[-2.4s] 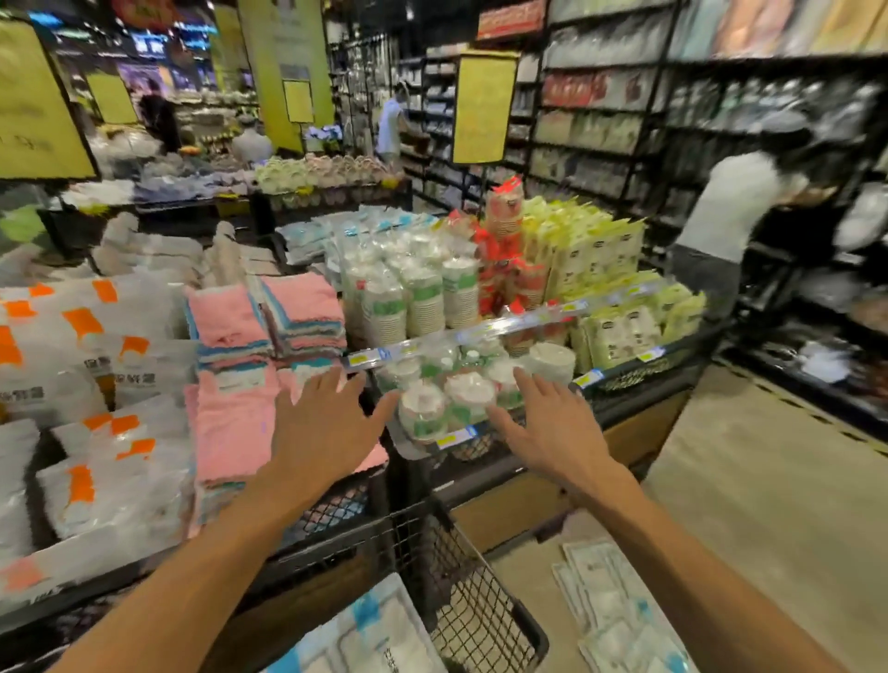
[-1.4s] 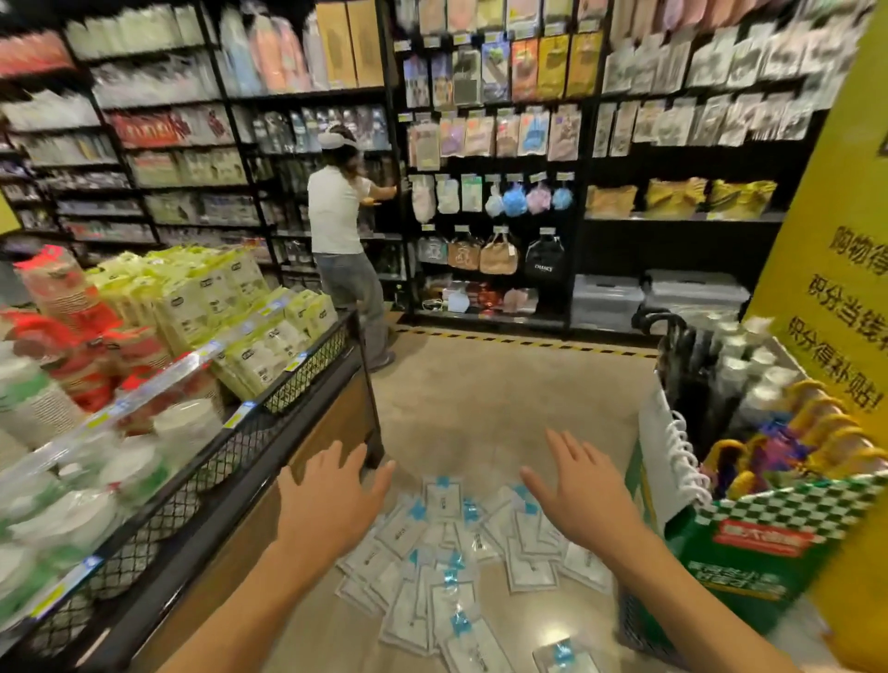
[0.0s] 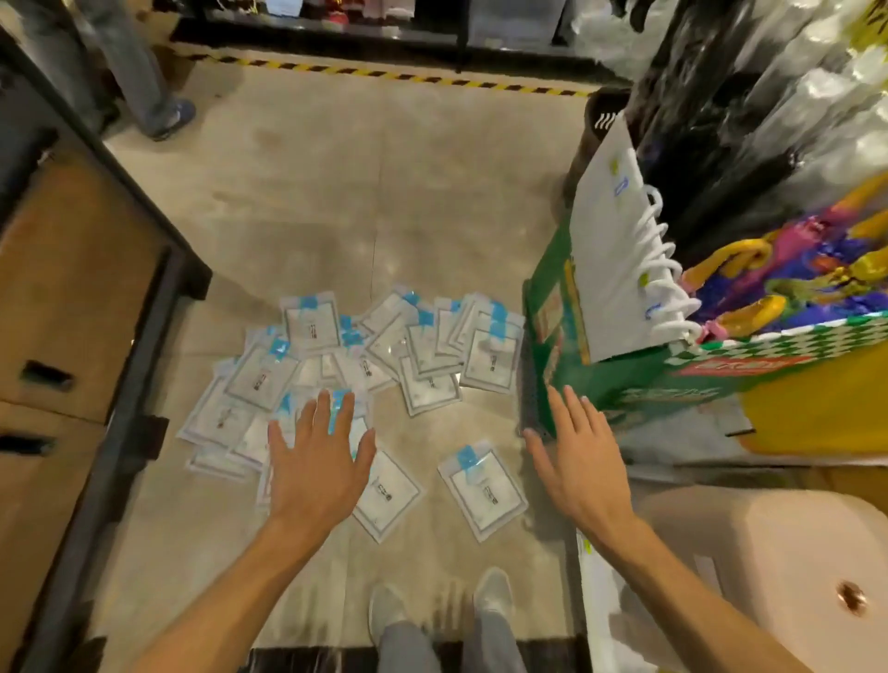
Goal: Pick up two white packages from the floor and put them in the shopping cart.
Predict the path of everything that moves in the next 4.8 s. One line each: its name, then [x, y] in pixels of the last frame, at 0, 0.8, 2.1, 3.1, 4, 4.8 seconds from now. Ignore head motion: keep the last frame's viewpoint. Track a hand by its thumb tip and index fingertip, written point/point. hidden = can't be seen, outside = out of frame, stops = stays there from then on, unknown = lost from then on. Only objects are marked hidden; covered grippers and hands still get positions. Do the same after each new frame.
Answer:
white cloth package with blue tab: [380, 491] [380, 491] [383, 452] hidden hidden hidden
white cloth package with blue tab: [483, 490] [483, 490] [473, 434] hidden hidden hidden
left hand: [370, 432]/[346, 401] [383, 496]/[358, 491] [382, 464]/[370, 449] unknown
right hand: [528, 427]/[555, 388] [478, 489]/[503, 468] [474, 433]/[482, 423] unknown

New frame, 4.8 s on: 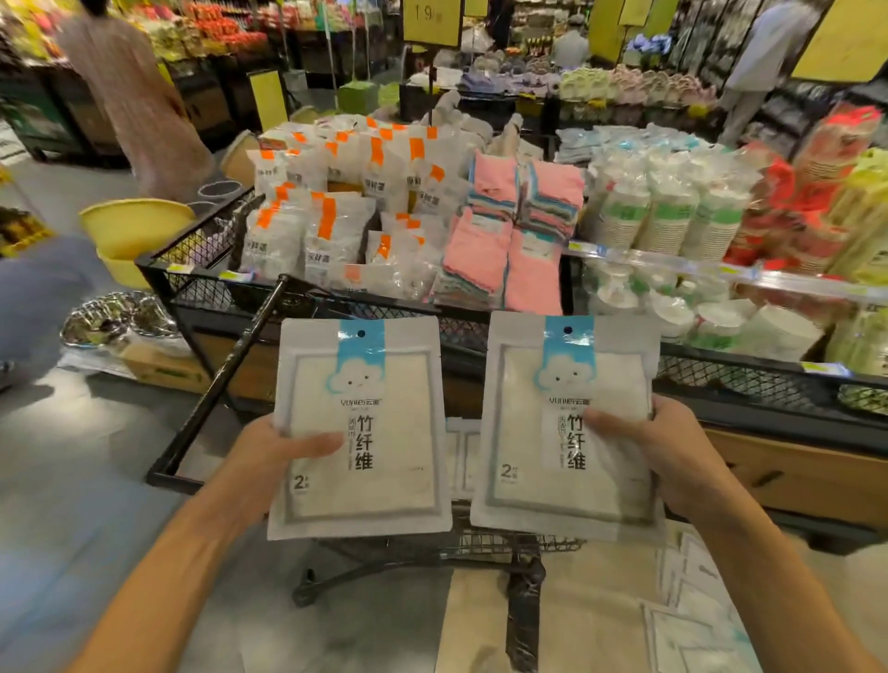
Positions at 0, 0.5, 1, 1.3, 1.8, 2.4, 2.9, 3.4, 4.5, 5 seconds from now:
white cloth package with blue tab: [361, 427] [404, 381] [409, 422] [421, 445] [426, 451] [430, 453] [431, 447] [431, 447] [431, 447] hidden
white cloth package with blue tab: [570, 426] [536, 377] [511, 427] [499, 449] [495, 456] [495, 460] stops
left hand: [341, 446]/[339, 422] [394, 382]/[384, 381] [400, 424]/[399, 421] [413, 445]/[410, 445] [418, 454]/[417, 452] [418, 457]/[400, 442] [419, 410]/[411, 402] [440, 322]/[431, 311] [671, 278]/[683, 258] outside
right hand: [589, 418]/[587, 399] [544, 361]/[549, 366] [517, 421]/[522, 420] [503, 443]/[508, 442] [496, 451]/[509, 449] [507, 459]/[527, 446] [501, 413]/[515, 398] [515, 329]/[530, 312] [819, 344]/outside outside

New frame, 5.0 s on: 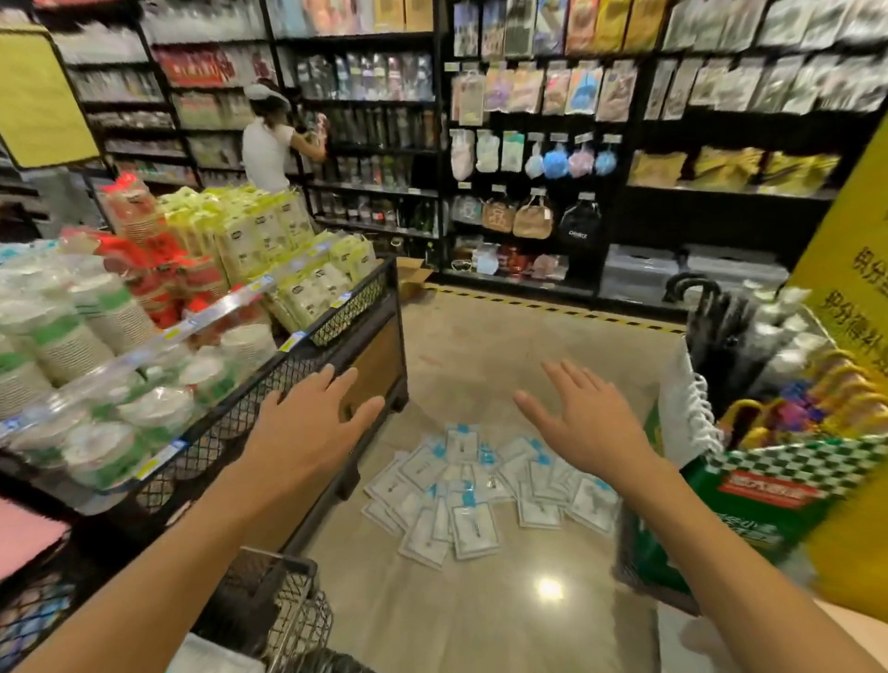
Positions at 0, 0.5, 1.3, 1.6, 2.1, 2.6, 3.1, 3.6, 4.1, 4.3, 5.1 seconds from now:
white cloth package with blue tab: [547, 477] [547, 477] [547, 477] [547, 477] [547, 477] [547, 477] [547, 477] [547, 470] [531, 454] [530, 442] [500, 284]
white cloth package with blue tab: [594, 504] [594, 504] [594, 504] [594, 504] [594, 504] [594, 504] [594, 504] [596, 504] [584, 483] [582, 464] [565, 303]
left hand: [381, 395]/[355, 362] [438, 385]/[414, 366] [491, 321]/[478, 314] [525, 315]/[512, 308] [548, 350]/[528, 351] [542, 438]/[530, 431] [544, 483]/[523, 465] [539, 476]/[533, 468] [523, 456]/[519, 452] [520, 447]/[519, 442] [487, 291]/[482, 288]
right hand: [516, 392]/[545, 359] [571, 381]/[592, 359] [593, 332]/[622, 326] [619, 326]/[645, 319] [632, 361]/[653, 370] [606, 461]/[627, 461] [586, 500]/[617, 510] [589, 506]/[613, 511] [590, 478]/[593, 482] [588, 459]/[591, 461] [578, 296]/[576, 293]

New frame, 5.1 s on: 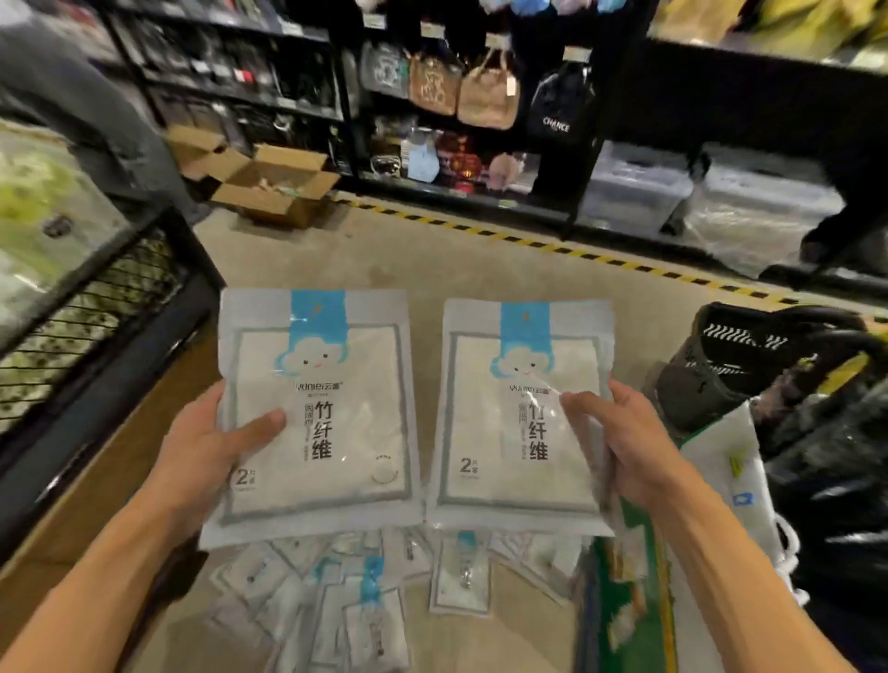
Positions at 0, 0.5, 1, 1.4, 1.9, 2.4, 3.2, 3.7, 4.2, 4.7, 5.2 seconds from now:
white cloth package with blue tab: [316, 416] hidden hidden hidden hidden hidden hidden hidden outside outside outside
white cloth package with blue tab: [524, 415] [255, 347] hidden hidden hidden hidden hidden hidden outside outside outside
right hand: [560, 407]/[555, 393] [313, 283]/[315, 243] unknown

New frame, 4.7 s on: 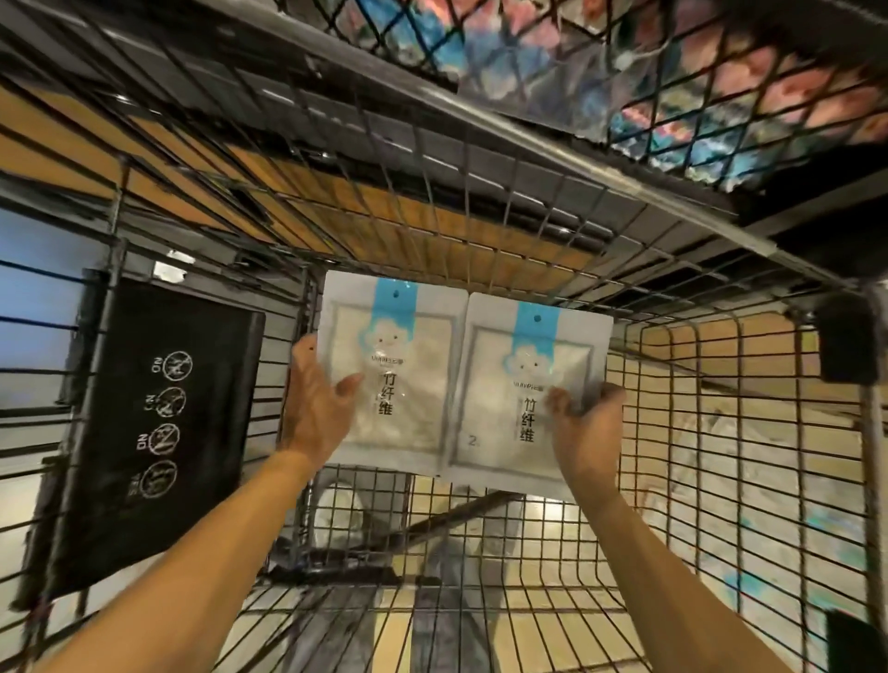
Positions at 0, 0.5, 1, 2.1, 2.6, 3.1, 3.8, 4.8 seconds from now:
left hand: [367, 373]/[337, 334] [372, 373]/[348, 315] [457, 264]/[402, 148] unknown
right hand: [553, 391]/[580, 390] [555, 386]/[608, 350] [789, 353]/[830, 267] unknown

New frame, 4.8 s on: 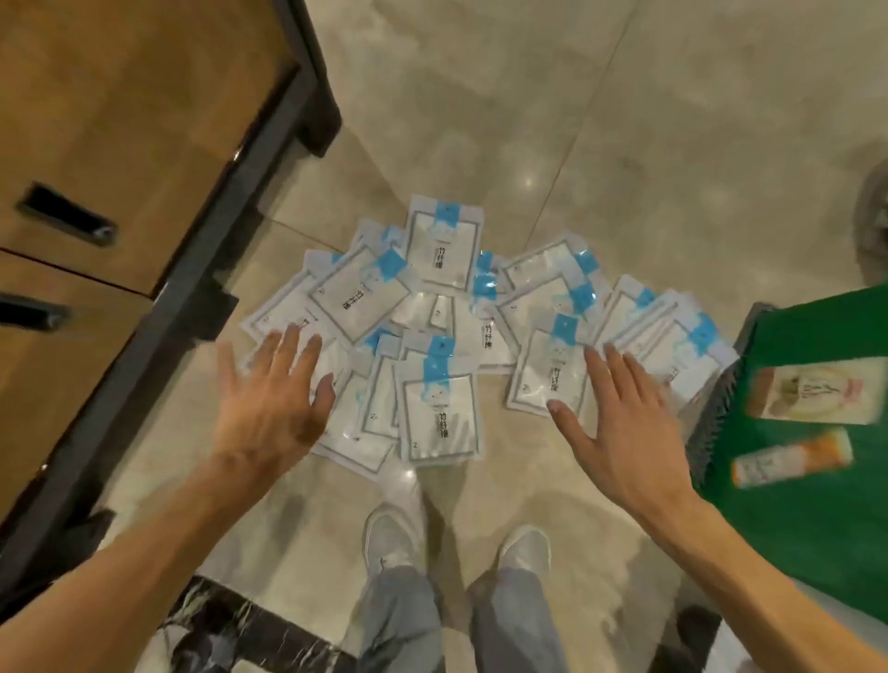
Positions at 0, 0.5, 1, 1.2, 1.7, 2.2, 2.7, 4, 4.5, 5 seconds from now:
white cloth package with blue tab: [384, 391] [384, 391] [384, 391] [388, 387] [368, 392] [280, 365] outside hidden hidden hidden
white cloth package with blue tab: [440, 412] [440, 412] [440, 412] [447, 410] [459, 407] [432, 357] [101, 150] hidden hidden hidden
left hand: [333, 371]/[316, 324] [361, 390]/[353, 368] [391, 403]/[372, 377] [388, 402]/[373, 399] [349, 400]/[346, 402] [252, 386]/[251, 376] outside unknown
right hand: [554, 398]/[595, 348] [480, 408]/[504, 381] [447, 414]/[479, 387] [454, 416]/[481, 399] [467, 411]/[474, 398] [452, 353]/[457, 335] [203, 68]/outside unknown

